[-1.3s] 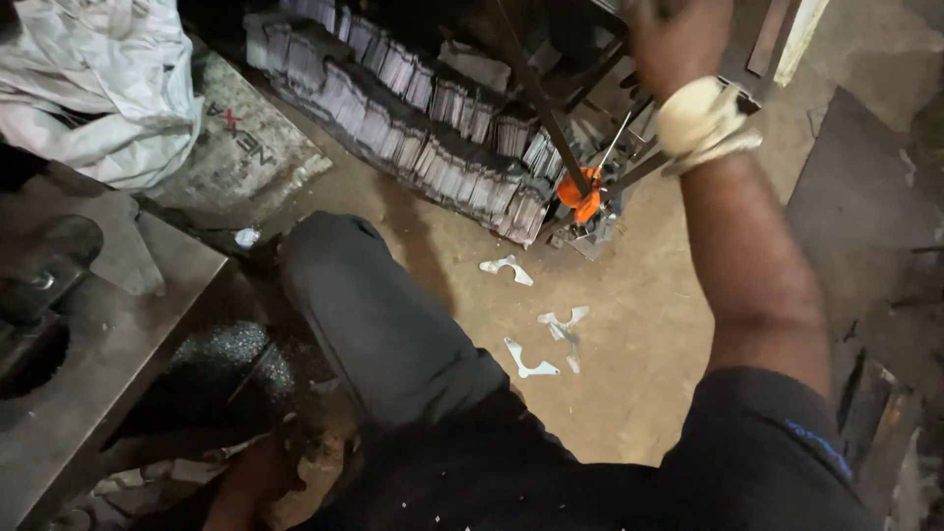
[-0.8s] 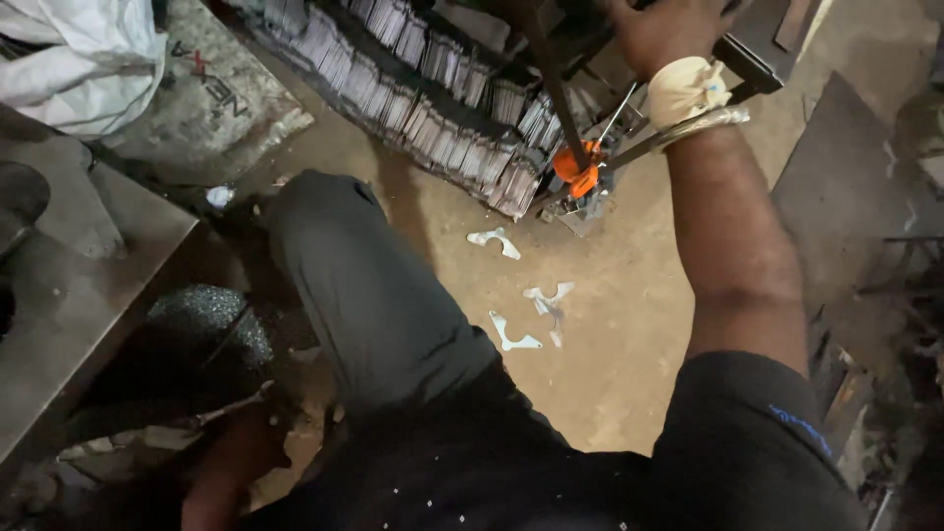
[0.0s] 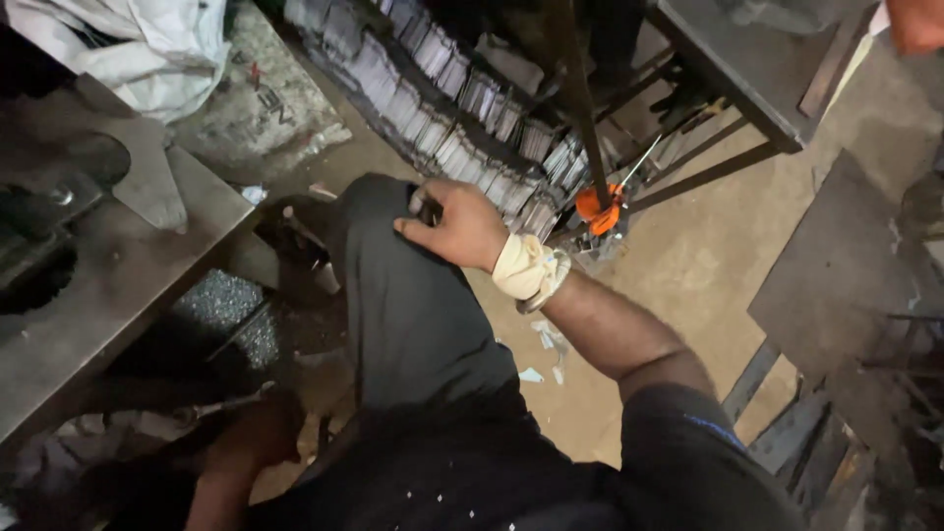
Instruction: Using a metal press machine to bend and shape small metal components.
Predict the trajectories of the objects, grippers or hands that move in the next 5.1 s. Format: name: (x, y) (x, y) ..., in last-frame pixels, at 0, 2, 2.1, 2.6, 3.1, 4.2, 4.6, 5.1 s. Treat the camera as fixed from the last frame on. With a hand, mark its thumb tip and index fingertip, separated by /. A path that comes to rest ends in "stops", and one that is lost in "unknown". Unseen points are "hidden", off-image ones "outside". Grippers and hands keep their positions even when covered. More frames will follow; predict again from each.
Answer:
flat curved metal bracket: hidden hidden hidden (94, 423) (116, 334) (121, 328) (213, 167) (147, 162)
flat curved metal bracket: hidden hidden hidden hidden outside outside (84, 319) (92, 338)
left hand: (294, 462)/(292, 417) (295, 465)/(303, 403) (299, 464)/(297, 400) (56, 452)/(19, 436) outside (112, 441)/(68, 392) (182, 391)/(144, 338) (152, 397)/(127, 372)
right hand: (400, 227)/(422, 212) outside (608, 39)/(622, 24) (169, 397)/(117, 388) (81, 292)/(84, 312) (102, 299)/(114, 305) (212, 130)/(204, 124) (129, 235)/(101, 208)

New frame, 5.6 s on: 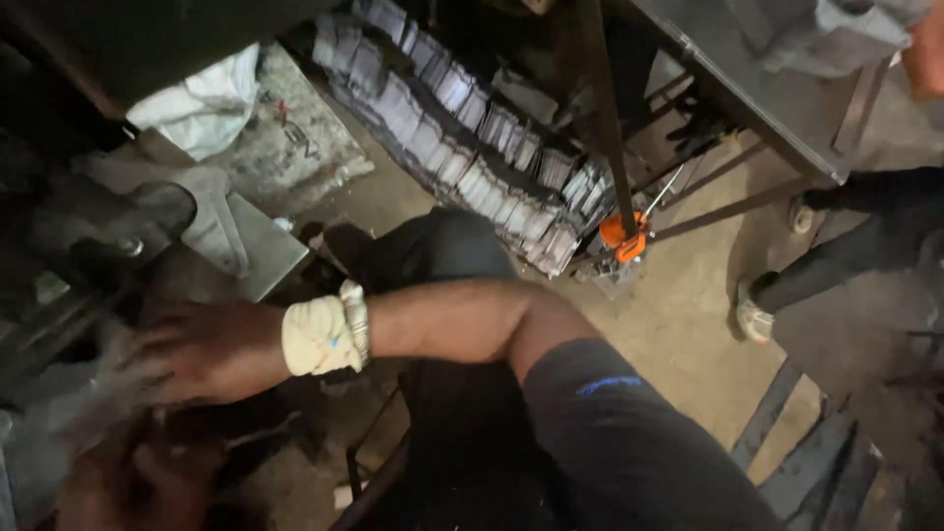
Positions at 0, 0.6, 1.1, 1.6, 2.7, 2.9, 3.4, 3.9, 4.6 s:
flat curved metal bracket: (111, 386) (205, 303) (199, 298) (184, 303) (213, 156) (213, 156) (213, 156) (213, 156) hidden
flat curved metal bracket: hidden outside outside (42, 377) (105, 326) (86, 322) (186, 295) (173, 329) (266, 233)
flat curved metal bracket: hidden hidden hidden hidden hidden hidden outside (23, 357) (136, 331)
left hand: (162, 484)/(142, 466) (10, 449)/outside (2, 462)/outside (150, 426)/(121, 401) (205, 358)/(163, 333) (206, 365)/(166, 343) outside unknown
right hand: (188, 395)/(138, 390) (171, 285)/(176, 302) (167, 281)/(172, 299) (165, 289)/(173, 297) (205, 313)/(137, 310) (198, 330)/(138, 326) (184, 265)/(189, 279) (146, 298)/(171, 312) (251, 193)/(251, 196)

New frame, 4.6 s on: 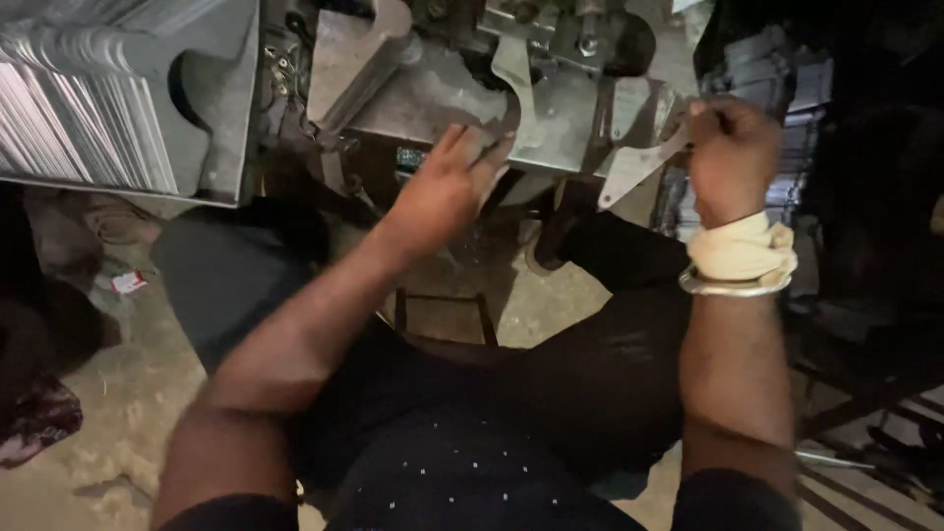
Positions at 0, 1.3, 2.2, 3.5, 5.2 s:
flat curved metal bracket: (671, 145) (658, 52) (658, 52) hidden hidden
flat curved metal bracket: (522, 103) (534, 135) (534, 119) (673, 32) hidden
flat curved metal bracket: hidden (373, 15) (391, 13) (524, 90) (474, 139)
left hand: (477, 185)/(505, 140) (402, 103)/(387, 49) (371, 95)/(373, 34) (506, 171)/(517, 128) (353, 149)/(371, 117)
right hand: (693, 106)/(687, 107) (541, 147)/(533, 151) (545, 101)/(534, 108) (659, 53)/(671, 34) (489, 148)/(480, 96)

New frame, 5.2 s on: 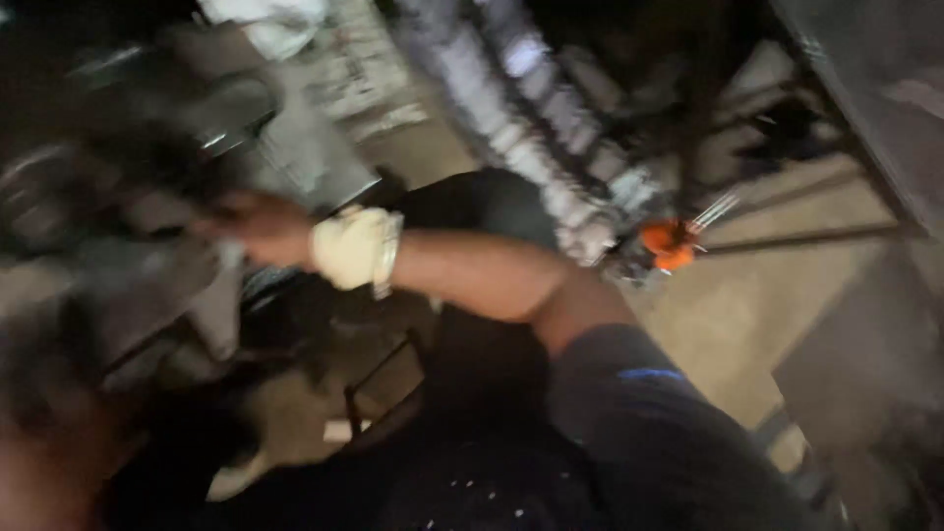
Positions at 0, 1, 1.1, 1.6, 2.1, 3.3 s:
flat curved metal bracket: (214, 265) (273, 112) (238, 126) (238, 126) hidden hidden
flat curved metal bracket: hidden (193, 229) (198, 234) (214, 300) (254, 240) (303, 124)
flat curved metal bracket: hidden outside outside outside hidden (156, 251)
left hand: (78, 385)/(67, 346) (233, 301)/(200, 261) (225, 312)/(197, 263) (225, 322)/(180, 294) (76, 327)/(27, 312) (211, 324)/(188, 273)
right hand: (248, 253)/(191, 226) (286, 77)/(274, 62) (270, 111)/(253, 95) (240, 288)/(188, 277) (253, 218)/(235, 215) (284, 81)/(283, 81)

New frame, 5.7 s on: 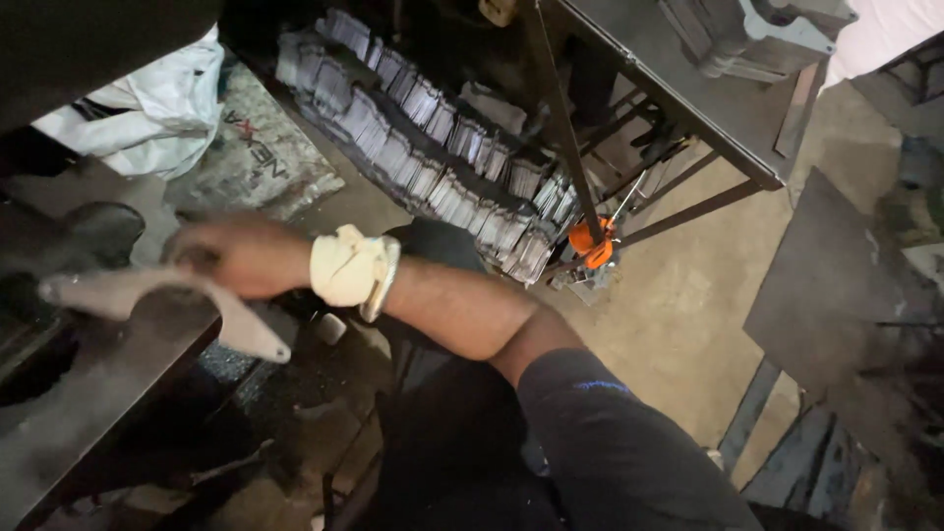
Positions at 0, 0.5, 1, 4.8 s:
flat curved metal bracket: (177, 283) (319, 44) (269, 148) hidden
right hand: (186, 266)/(172, 258) (383, 17)/(380, 26) (278, 123)/(272, 115) (124, 303)/(135, 212)

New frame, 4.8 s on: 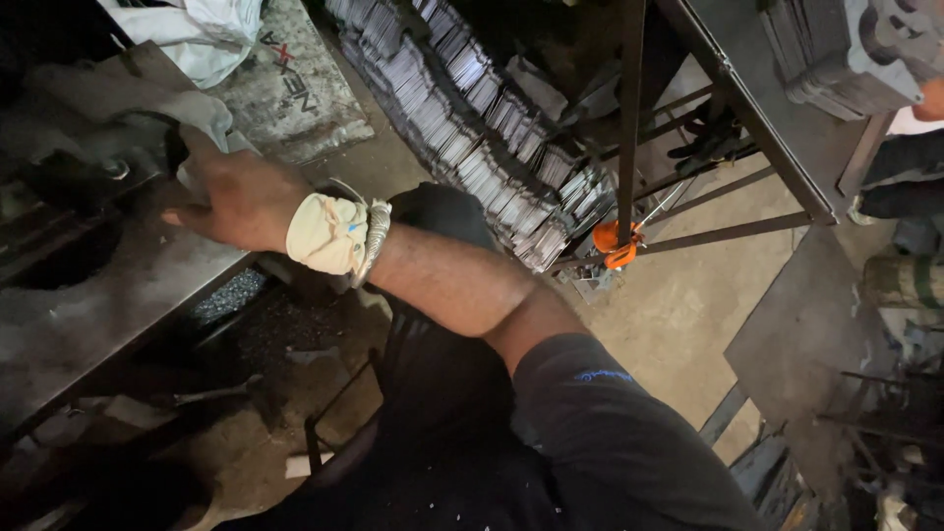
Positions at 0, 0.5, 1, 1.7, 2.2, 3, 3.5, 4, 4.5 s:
flat curved metal bracket: hidden hidden hidden (123, 273) (125, 263) (147, 299) (169, 258) (158, 246) (242, 89)
right hand: (171, 218)/(188, 126) (165, 187)/(177, 79) (151, 139)/(208, 30) (212, 150)/(219, 51) (143, 197)/(123, 149) (170, 295)/(172, 293) (137, 225)/(145, 246) (149, 210)/(153, 219) (229, 60)/(229, 52)

